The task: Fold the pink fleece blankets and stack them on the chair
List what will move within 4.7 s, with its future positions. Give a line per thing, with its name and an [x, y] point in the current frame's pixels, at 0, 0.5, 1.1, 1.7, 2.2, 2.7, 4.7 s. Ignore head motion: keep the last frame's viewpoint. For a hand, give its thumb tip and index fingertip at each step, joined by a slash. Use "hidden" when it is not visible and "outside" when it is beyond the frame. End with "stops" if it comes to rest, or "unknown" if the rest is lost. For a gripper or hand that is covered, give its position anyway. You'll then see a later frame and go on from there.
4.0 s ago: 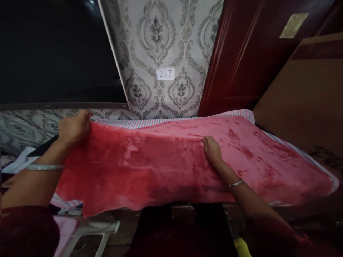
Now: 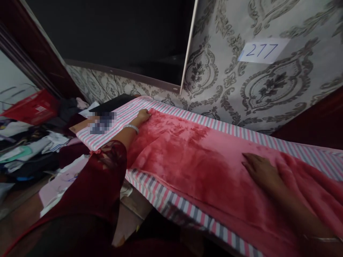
pink fleece blanket: [236, 178] [237, 179] [235, 176] [254, 176] [266, 191] [261, 178] [249, 184]
left hand: [153, 115]/[150, 117] [155, 111]/[153, 111] [136, 135]/[134, 135] [124, 138]/[122, 140] [126, 138]/[121, 141] [127, 138]/[122, 140] [129, 139]/[119, 143]
right hand: [244, 160]/[240, 155] [245, 161]/[244, 156] [245, 160]/[242, 155] [227, 178]/[223, 167] [230, 212]/[224, 195] [255, 212]/[239, 195] [244, 218]/[234, 211]

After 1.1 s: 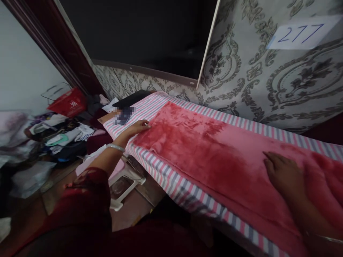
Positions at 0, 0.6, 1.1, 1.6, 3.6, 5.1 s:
pink fleece blanket: [252, 171] [274, 172] [288, 188] [284, 178] [267, 179] hidden
left hand: [152, 126]/[151, 127] [142, 128]/[140, 130] [143, 129]/[140, 131] [144, 129]/[140, 131] [146, 130]/[138, 132] unknown
right hand: [266, 157]/[263, 153] [243, 173]/[239, 162] [243, 204]/[238, 188] [272, 208]/[255, 190] [259, 210]/[249, 204] [167, 163]/[163, 151]

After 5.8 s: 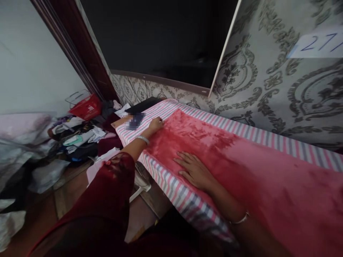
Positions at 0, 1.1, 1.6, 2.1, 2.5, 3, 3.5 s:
pink fleece blanket: [263, 182] [281, 182] [281, 182] [281, 182] [236, 175] [210, 163] [196, 153]
left hand: [163, 123]/[162, 122] [181, 123]/[181, 115] [182, 122]/[180, 116] [179, 123]/[177, 116] [155, 134]/[154, 132] [151, 141]/[149, 141] [143, 128]/[141, 128]
right hand: [179, 170]/[173, 160] [227, 146]/[227, 136] [239, 150]/[240, 142] [238, 152]/[238, 143] [234, 144]/[234, 138] [197, 122]/[199, 122] [189, 105]/[190, 106]

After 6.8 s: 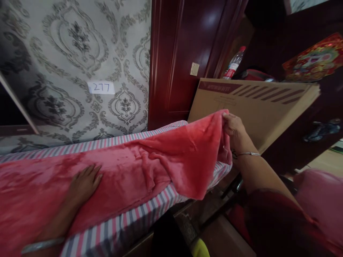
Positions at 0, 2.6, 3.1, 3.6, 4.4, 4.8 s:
pink fleece blanket: [123, 171] [117, 171] [116, 173] [115, 174] [113, 178] [116, 176]
right hand: [215, 115]/[219, 118] [211, 141]/[212, 143] [216, 147]/[216, 144] [215, 149]/[217, 151] [222, 153]/[224, 152] [223, 154]/[223, 149]

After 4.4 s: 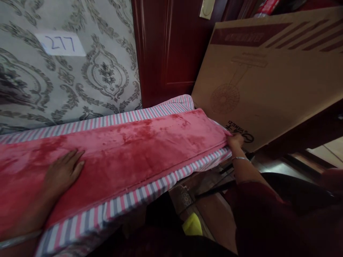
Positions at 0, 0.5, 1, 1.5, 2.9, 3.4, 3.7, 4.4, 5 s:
pink fleece blanket: [105, 161] [108, 161] [100, 160] [106, 158] [105, 151] [116, 148] [120, 146] [121, 148] [123, 143]
left hand: [82, 160]/[81, 152] [94, 168]/[95, 163] [128, 182]/[131, 182] unknown
right hand: [227, 134]/[229, 133] [228, 135]/[229, 130] [232, 132]/[231, 131] [230, 132]/[233, 133] [221, 130]/[223, 124] [204, 127]/[201, 125] [202, 113]/[205, 110] [197, 109]/[198, 111] [198, 114]/[198, 110]

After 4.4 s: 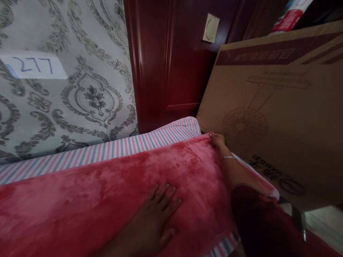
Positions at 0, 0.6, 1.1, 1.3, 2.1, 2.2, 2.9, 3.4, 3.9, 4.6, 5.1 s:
pink fleece blanket: [96, 207] [98, 203] [111, 197] [111, 197] [101, 209] [104, 205] [103, 206] [100, 209] [99, 198] [99, 198] [184, 190]
left hand: [171, 232]/[184, 199] [171, 228]/[185, 200] [172, 216]/[183, 195] [171, 215]/[181, 195] [172, 214]/[181, 193] [172, 215]/[181, 193] [173, 215]/[181, 193] [173, 215]/[182, 194] [174, 219]/[183, 196] [189, 149]/[188, 144] [206, 134]/[201, 134]
right hand: [207, 134]/[208, 137] [210, 142]/[209, 136] [213, 157]/[215, 150] [232, 165]/[231, 159] [260, 173]/[256, 172] [260, 173]/[257, 171] [260, 170]/[255, 168] [264, 173]/[258, 169] [232, 173]/[243, 167] stops

